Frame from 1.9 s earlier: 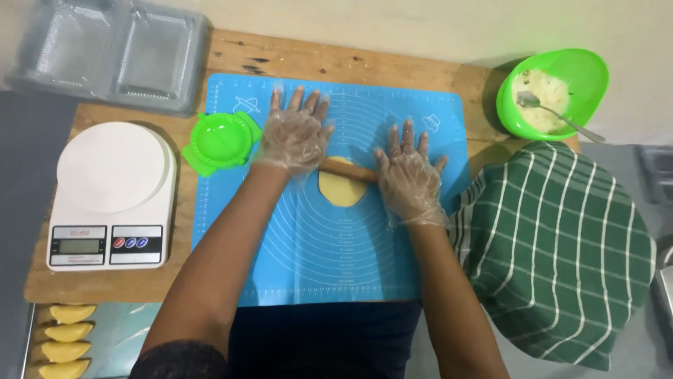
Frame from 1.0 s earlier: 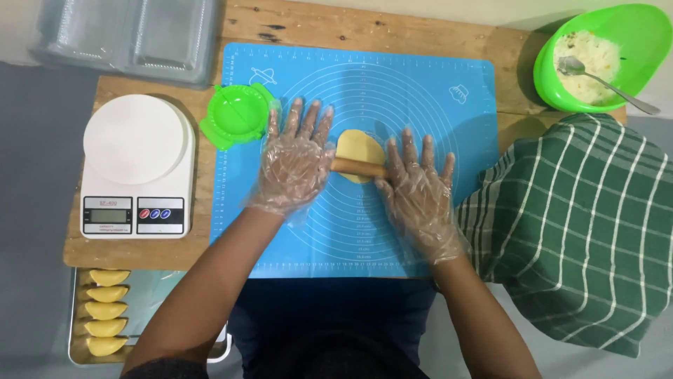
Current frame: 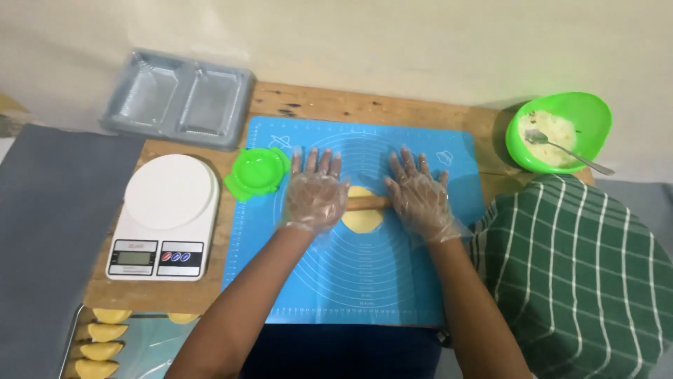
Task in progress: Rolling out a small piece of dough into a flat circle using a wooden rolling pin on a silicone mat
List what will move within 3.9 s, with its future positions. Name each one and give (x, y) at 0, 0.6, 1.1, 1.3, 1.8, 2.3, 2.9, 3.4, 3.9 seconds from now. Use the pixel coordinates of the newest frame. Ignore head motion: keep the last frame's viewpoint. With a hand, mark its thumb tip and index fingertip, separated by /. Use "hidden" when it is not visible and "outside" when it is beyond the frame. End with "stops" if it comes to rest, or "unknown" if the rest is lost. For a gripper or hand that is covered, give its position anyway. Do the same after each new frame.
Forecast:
wooden rolling pin: (367, 202) (375, 231) (376, 208) (378, 206) (381, 237) (374, 204) (376, 225) (368, 244) (381, 240)
left hand: (348, 187)/(338, 157) (354, 229)/(352, 195) (357, 183)/(350, 157) (360, 183)/(353, 156) (356, 248)/(364, 209) (355, 178)/(347, 152) (358, 231)/(359, 196) (347, 210)/(350, 188) (375, 198)/(361, 184)
right hand: (385, 181)/(392, 159) (397, 249)/(408, 213) (399, 195)/(409, 173) (398, 188)/(409, 169) (401, 252)/(414, 214) (397, 183)/(410, 164) (398, 227)/(403, 198) (403, 252)/(399, 231) (428, 252)/(418, 236)

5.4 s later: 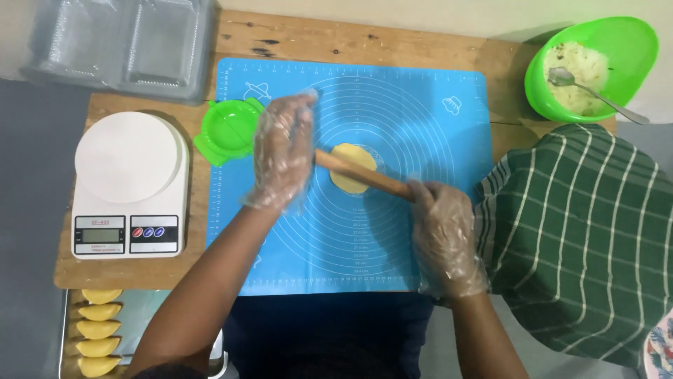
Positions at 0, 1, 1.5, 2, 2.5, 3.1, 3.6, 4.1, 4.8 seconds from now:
wooden rolling pin: (370, 177) (365, 145) (364, 178) (362, 144) (356, 173) (354, 171) (359, 174) (367, 199) (358, 158)
left hand: (306, 108)/(317, 97) (346, 120)/(336, 89) (340, 181)/(334, 146) (342, 107)/(334, 77) (329, 166)/(325, 128) (332, 172)/(322, 136) (341, 179)/(339, 140) (337, 225)/(340, 191) (340, 118)/(335, 87)
right hand: (416, 200)/(409, 189) (381, 121)/(390, 91) (387, 195)/(393, 161) (388, 119)/(402, 90) (376, 187)/(387, 148) (379, 169)/(383, 137) (382, 175)/(394, 139) (387, 231)/(398, 190) (389, 145)/(403, 119)

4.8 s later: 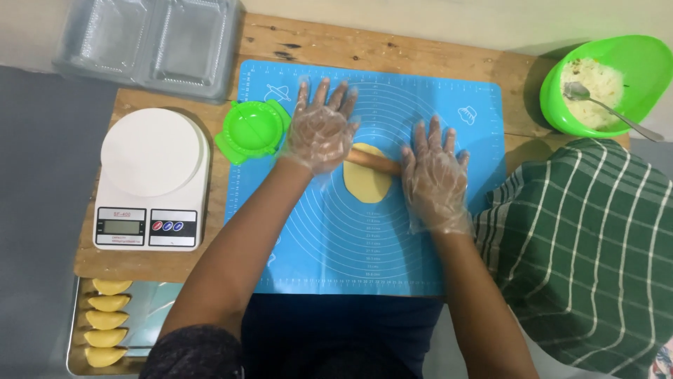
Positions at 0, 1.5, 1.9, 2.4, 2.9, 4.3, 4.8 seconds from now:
wooden rolling pin: (374, 161) (375, 163) (375, 147) (375, 146) (380, 171) (373, 178) (374, 201)
left hand: (359, 121)/(354, 91) (354, 140)/(340, 111) (359, 115)/(345, 83) (361, 114)/(351, 75) (362, 166)/(361, 129) (346, 165)/(340, 130) (345, 222)/(342, 183)
right hand: (406, 150)/(420, 124) (400, 146)/(408, 116) (396, 111)/(407, 87) (400, 122)/(412, 83) (401, 176)/(417, 142) (396, 182)/(409, 149) (405, 228)/(408, 191)

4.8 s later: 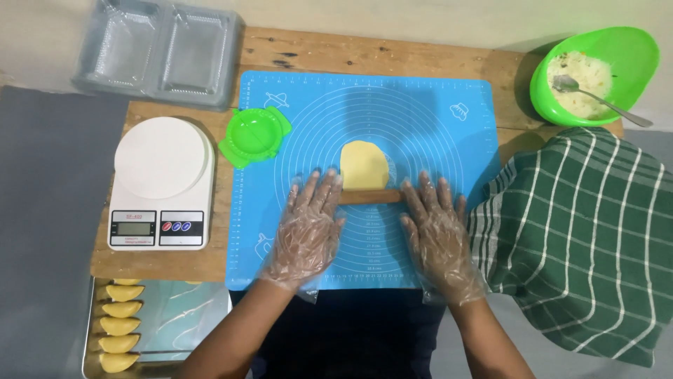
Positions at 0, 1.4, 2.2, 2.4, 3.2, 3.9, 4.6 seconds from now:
wooden rolling pin: (371, 196) (371, 142) (371, 188) (369, 197) (366, 153) (382, 186) (378, 195)
left hand: (343, 216)/(339, 179) (350, 110)/(336, 74) (342, 192)/(344, 156) (339, 210)/(342, 177) (342, 132)/(328, 107) (353, 202)/(355, 167) (355, 198)/(350, 172)
right hand: (402, 220)/(404, 185) (390, 105)/(400, 73) (393, 216)/(405, 179) (394, 233)/(403, 193) (383, 124)/(388, 99) (403, 203)/(414, 166) (407, 208)/(405, 175)

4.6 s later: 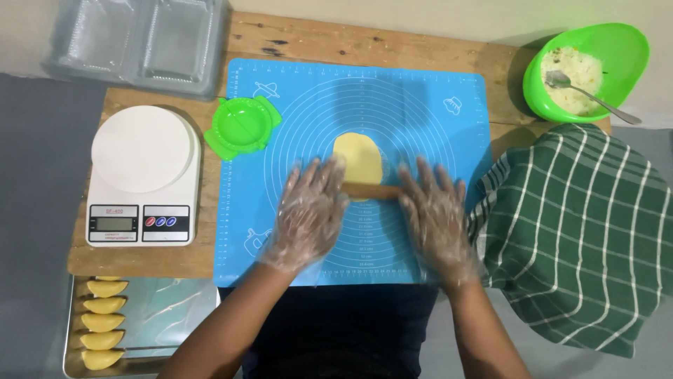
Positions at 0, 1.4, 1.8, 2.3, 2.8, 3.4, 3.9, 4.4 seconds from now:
wooden rolling pin: (371, 192) (366, 191) (365, 185) (364, 168) (368, 193) (368, 155) (358, 131) (367, 143)
left hand: (349, 195)/(343, 167) (339, 222)/(336, 183) (342, 204)/(345, 168) (342, 165)/(342, 134) (342, 196)/(349, 168) (344, 133)/(330, 108) (323, 98)/(311, 67) (346, 123)/(330, 84)
right hand: (401, 205)/(399, 172) (390, 200)/(395, 163) (393, 185)/(397, 152) (387, 155)/(395, 128) (387, 214)/(400, 174) (385, 116)/(396, 88) (366, 60)/(375, 36) (382, 92)/(397, 55)

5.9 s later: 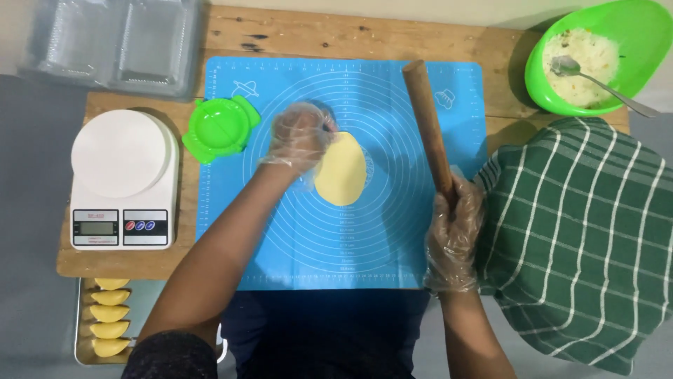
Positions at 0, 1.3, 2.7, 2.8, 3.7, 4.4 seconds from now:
wooden rolling pin: (433, 142) (408, 145) (347, 178) (347, 182) (345, 174) (349, 154)
left hand: (335, 133)/(332, 131) (305, 167)/(314, 167) (298, 204)/(310, 161) (296, 213)/(310, 169) (314, 189)/(318, 156) (319, 169)/(311, 147)
right hand: (443, 196)/(452, 176) (428, 195)/(434, 176) (379, 190)/(389, 152) (379, 199)/(388, 160) (372, 177)/(386, 141) (381, 125)/(392, 97)

